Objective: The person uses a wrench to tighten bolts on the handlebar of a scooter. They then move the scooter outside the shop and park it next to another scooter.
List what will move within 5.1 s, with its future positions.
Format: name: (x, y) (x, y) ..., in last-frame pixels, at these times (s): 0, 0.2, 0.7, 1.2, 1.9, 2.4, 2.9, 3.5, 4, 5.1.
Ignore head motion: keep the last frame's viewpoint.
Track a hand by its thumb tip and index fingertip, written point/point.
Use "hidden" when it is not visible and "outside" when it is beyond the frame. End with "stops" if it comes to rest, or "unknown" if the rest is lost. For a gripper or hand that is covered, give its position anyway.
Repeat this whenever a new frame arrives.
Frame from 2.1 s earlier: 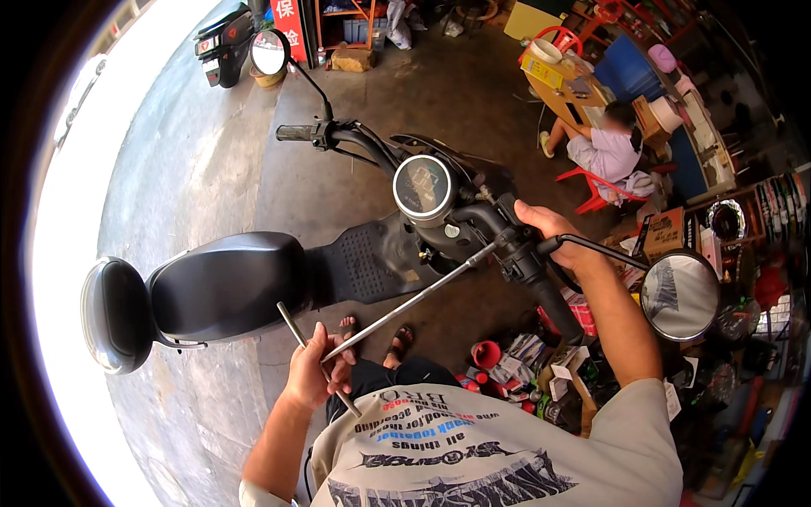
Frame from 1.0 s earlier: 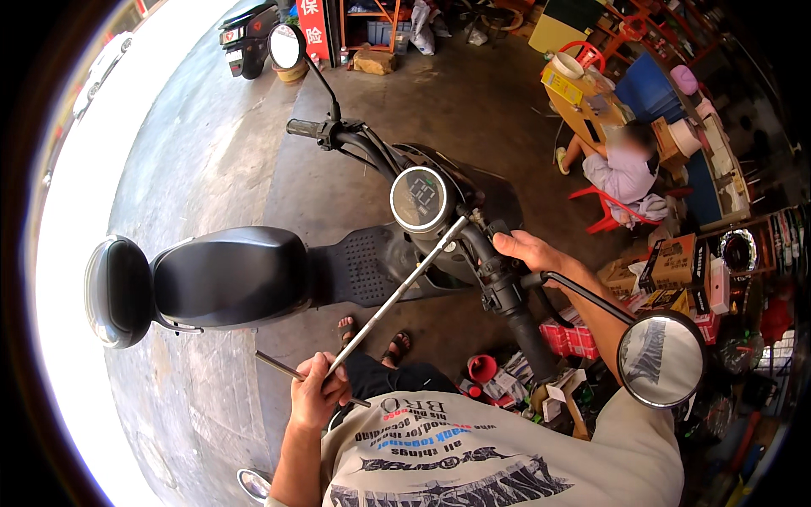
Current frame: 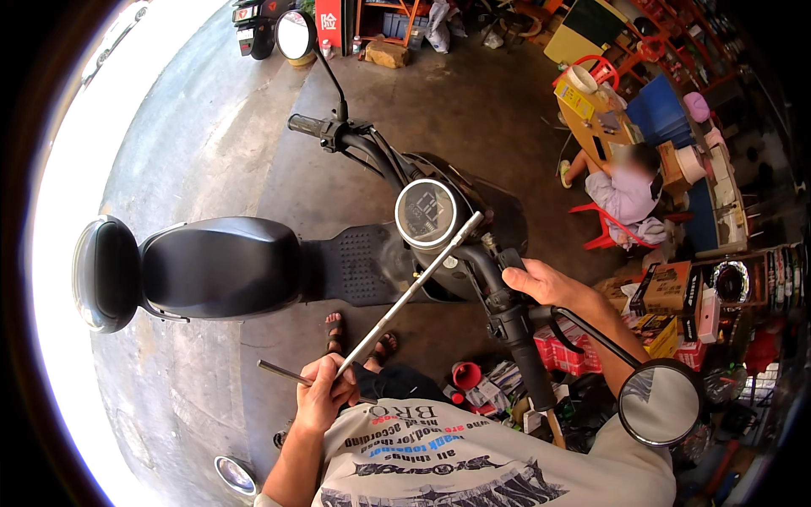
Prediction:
metal T-handle socket wrench: (408, 294) (409, 296) (426, 290) (491, 232) (520, 206) (528, 220) (532, 218) (529, 210) stops
left hand: (322, 358)/(350, 380) (322, 357)/(350, 379) (323, 346)/(351, 374) (385, 261)/(393, 298) (472, 237)/(467, 266) (476, 246)/(471, 274) (480, 252)/(477, 275) (483, 248)/(484, 270) (480, 246)/(484, 266) (476, 257)/(484, 263)
right hand: (504, 274)/(493, 288) (507, 275)/(493, 292) (507, 279)/(498, 296) (535, 286)/(513, 286) (539, 304)/(527, 295) (526, 282)/(499, 285) (517, 276)/(499, 286) (520, 271)/(499, 284) (518, 272)/(501, 283) (518, 269)/(497, 300)

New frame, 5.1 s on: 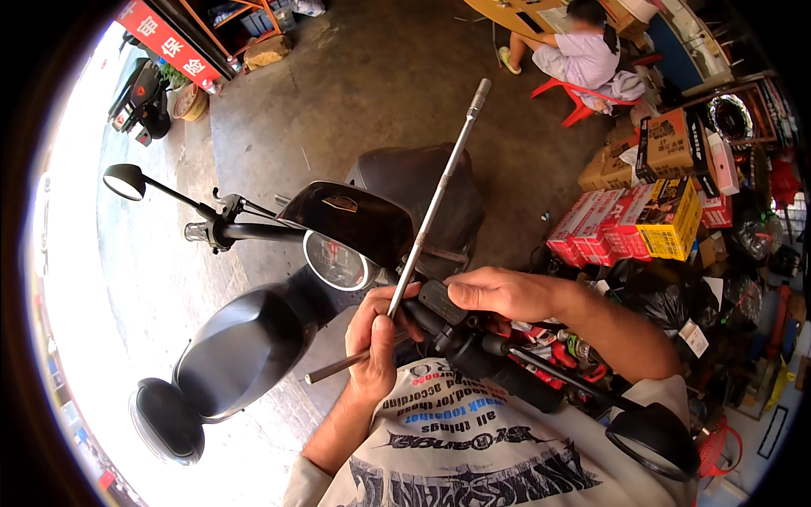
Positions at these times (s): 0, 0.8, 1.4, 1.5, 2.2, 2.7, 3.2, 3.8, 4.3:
metal T-handle socket wrench: (432, 213) (403, 224) (328, 296) (321, 320) (292, 387) (297, 402) (303, 398) (375, 337) (409, 283)
left hand: (384, 318)/(411, 295) (365, 327)/(388, 299) (276, 369)/(309, 361) (265, 379)/(297, 370) (248, 415)/(270, 409) (258, 429)/(280, 420) (262, 427)/(284, 417) (353, 416)/(348, 404) (418, 396)/(392, 382)
right hand: (447, 292)/(448, 320) (535, 293)/(524, 273) (484, 393)/(509, 383) (471, 404)/(496, 398) (450, 403)/(494, 397) (453, 391)/(494, 389) (447, 397)/(486, 394) (442, 426)/(462, 415) (477, 362)/(477, 354)

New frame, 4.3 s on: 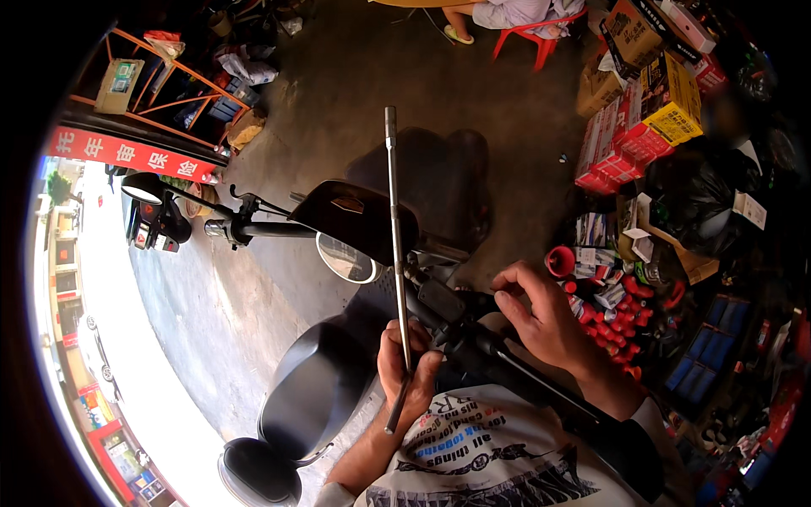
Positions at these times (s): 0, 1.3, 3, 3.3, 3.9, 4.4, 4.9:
metal T-handle socket wrench: (397, 241) (399, 233) (383, 385) (386, 385) (391, 384) (394, 378) (392, 373)
left hand: (446, 353)/(419, 348) (444, 343)/(421, 340) (329, 436)/(353, 443) (335, 435)/(358, 441) (339, 434)/(358, 442) (363, 439)/(362, 441) (350, 432)/(346, 428)
right hand: (500, 298)/(498, 289) (470, 294)/(465, 291) (484, 269)/(490, 284) (481, 272)/(486, 290) (486, 264)/(490, 284) (486, 261)/(498, 274) (477, 263)/(496, 276)

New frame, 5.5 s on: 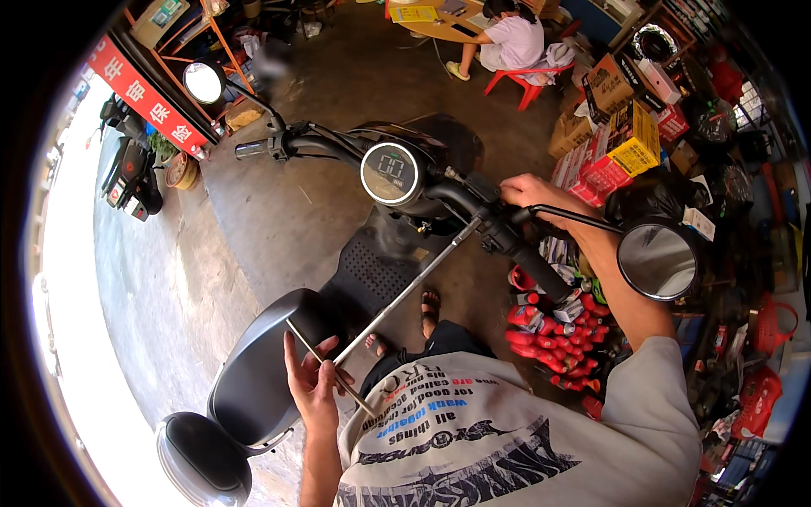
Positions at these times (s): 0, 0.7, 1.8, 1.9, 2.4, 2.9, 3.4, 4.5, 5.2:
metal T-handle socket wrench: (405, 292) (405, 292) (407, 299) (406, 298) (407, 302) (400, 305) (402, 327) (398, 337) (414, 309)
left hand: (330, 360)/(308, 334) (341, 360)/(336, 342) (346, 385)/(342, 368) (349, 383)/(340, 372) (337, 371)/(354, 372) (345, 373)/(358, 377) (328, 371)/(352, 382) (327, 361)/(346, 377) (350, 365)/(378, 371)
right hand: (502, 195)/(509, 208) (500, 205)/(493, 208) (498, 205)/(495, 212) (498, 205)/(497, 213) (496, 205)/(495, 214) (498, 207)/(492, 217) (507, 210)/(488, 200) (509, 216)/(494, 205) (461, 315)/(449, 310)

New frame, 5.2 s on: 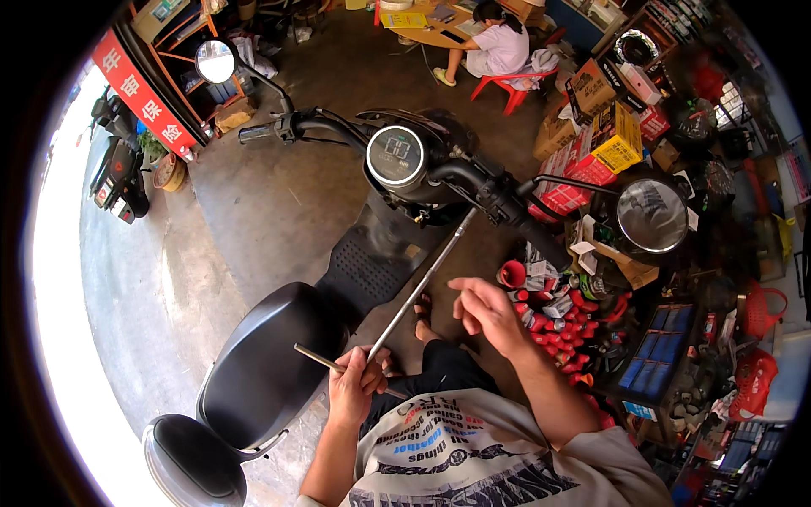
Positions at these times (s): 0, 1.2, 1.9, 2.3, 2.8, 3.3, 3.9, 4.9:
metal T-handle socket wrench: (419, 288) (418, 276) (414, 271) (419, 268) (426, 262) (420, 267) (422, 275) (426, 281)
left hand: (355, 347)/(384, 354) (357, 354)/(352, 322) (368, 344)/(360, 332) (370, 324)/(388, 332) (384, 330)/(387, 333) (383, 339)/(367, 288) (377, 350)/(363, 362) (368, 355)/(366, 371)
right hand: (467, 290)/(454, 288) (425, 256)/(416, 271) (419, 251)/(411, 267) (423, 251)/(415, 268) (422, 250)/(416, 267) (385, 316)/(374, 323) (387, 316)/(374, 332) (387, 317)/(373, 333)

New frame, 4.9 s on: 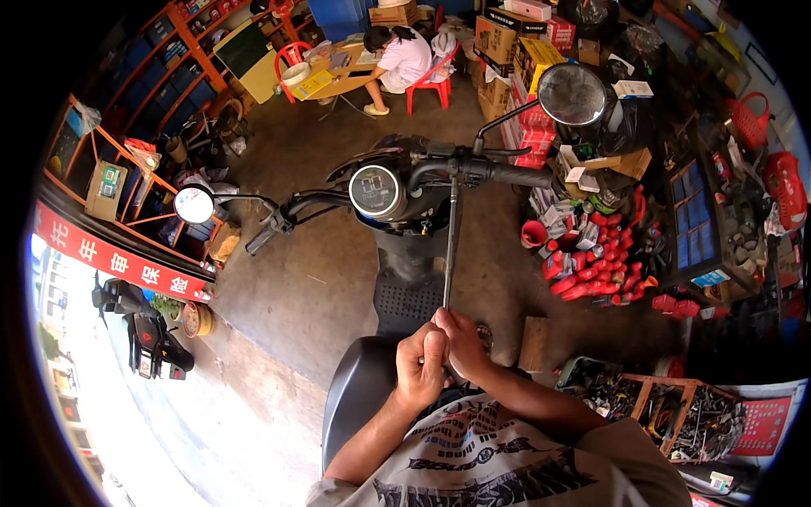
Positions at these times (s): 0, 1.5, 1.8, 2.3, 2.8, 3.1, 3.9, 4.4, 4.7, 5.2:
left hand: (433, 335)/(442, 354) (385, 313)/(405, 341) (406, 319)/(420, 346) (458, 325)/(454, 343) (397, 331)/(418, 356) (392, 322)/(411, 349) (380, 316)/(399, 345) (407, 323)/(419, 350) (414, 324)/(426, 351) (375, 319)/(393, 347)

